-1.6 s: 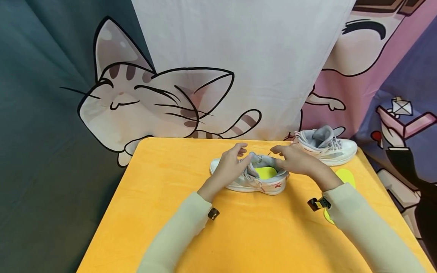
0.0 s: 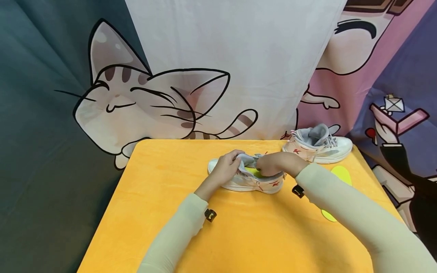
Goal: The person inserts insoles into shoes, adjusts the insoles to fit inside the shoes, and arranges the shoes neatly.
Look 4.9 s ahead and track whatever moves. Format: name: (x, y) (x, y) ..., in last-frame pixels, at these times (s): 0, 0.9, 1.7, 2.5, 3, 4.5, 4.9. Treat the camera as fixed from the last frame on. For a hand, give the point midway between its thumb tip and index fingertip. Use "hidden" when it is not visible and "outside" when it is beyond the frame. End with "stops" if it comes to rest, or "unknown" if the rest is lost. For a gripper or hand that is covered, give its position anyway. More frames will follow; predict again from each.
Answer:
yellow insole: (255, 171) (259, 173) (260, 173) (261, 174) (261, 174) (244, 178) (240, 180)
left hand: (243, 155) (243, 155) (243, 156) (245, 155) (247, 167) (244, 160) (244, 162)
right hand: (262, 175) (258, 171) (255, 170) (257, 164) (258, 158) (259, 180) (254, 185)

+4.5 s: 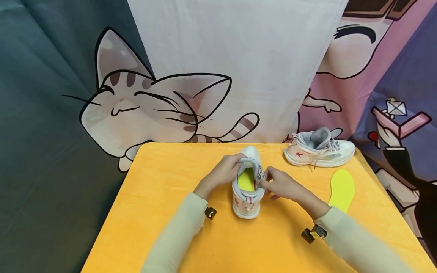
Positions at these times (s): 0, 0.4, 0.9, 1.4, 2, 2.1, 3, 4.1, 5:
white sneaker: (248, 184) (245, 184) (244, 184) (244, 185) (241, 184) (241, 182) (241, 184) (239, 185) (240, 181)
yellow insole: (246, 180) (242, 183) (241, 183) (241, 183) (240, 180) (239, 179) (235, 182) (233, 183) (230, 184)
left hand: (246, 163) (245, 165) (244, 164) (233, 177) (229, 173) (228, 171) (224, 172) (222, 171) (222, 163)
right hand: (261, 182) (255, 187) (256, 179) (244, 165) (249, 161) (251, 159) (237, 169) (229, 181) (232, 184)

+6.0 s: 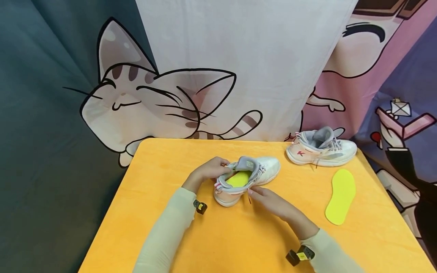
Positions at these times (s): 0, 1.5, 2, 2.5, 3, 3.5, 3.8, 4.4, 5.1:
white sneaker: (246, 180) (232, 174) (213, 167) (200, 163) (197, 162) stops
yellow insole: (239, 179) (232, 172) (211, 165) (198, 162) stops
left hand: (231, 173) (222, 174) (200, 164) (185, 161) (181, 160) (181, 161) (180, 157) (195, 159) (230, 182)
right hand: (247, 189) (240, 175) (219, 166) (226, 166) (258, 165) (288, 165) (301, 159) (313, 148) (306, 146)

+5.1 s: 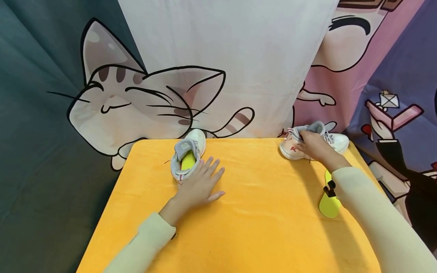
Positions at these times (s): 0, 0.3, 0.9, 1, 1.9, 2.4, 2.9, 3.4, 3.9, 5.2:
white sneaker: (314, 143) (314, 142) (307, 143) (303, 145) (260, 168) (256, 172) stops
left hand: (223, 181) (228, 185) (232, 181) (232, 179) (243, 163) (244, 167) (243, 162) (247, 165) (244, 163) (251, 161)
right hand: (298, 142) (298, 141) (295, 147) (292, 151) (262, 185) (258, 190) (271, 170) (264, 171) (264, 162) (267, 166)

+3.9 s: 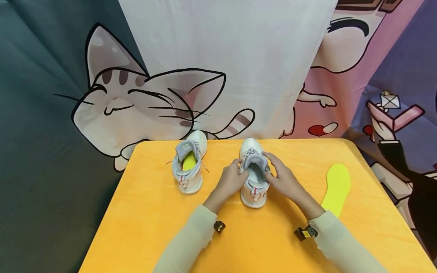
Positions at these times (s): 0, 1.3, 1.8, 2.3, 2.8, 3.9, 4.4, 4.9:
left hand: (244, 164) (251, 161) (258, 157) (253, 148) (252, 150) (247, 152) (249, 155) (258, 154)
right hand: (264, 163) (267, 167) (263, 175) stops

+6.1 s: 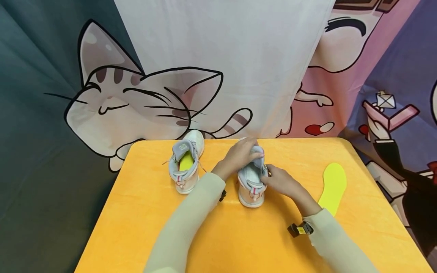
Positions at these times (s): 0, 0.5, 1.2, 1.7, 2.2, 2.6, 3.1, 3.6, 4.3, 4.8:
left hand: (261, 152) (245, 161) (241, 159) (242, 167) (249, 172) (250, 173) (246, 172) (234, 176) (231, 181) (229, 184)
right hand: (262, 174) (259, 175) (262, 170) (264, 169) (266, 170) (268, 173) (294, 165) (320, 168) (340, 184) unknown

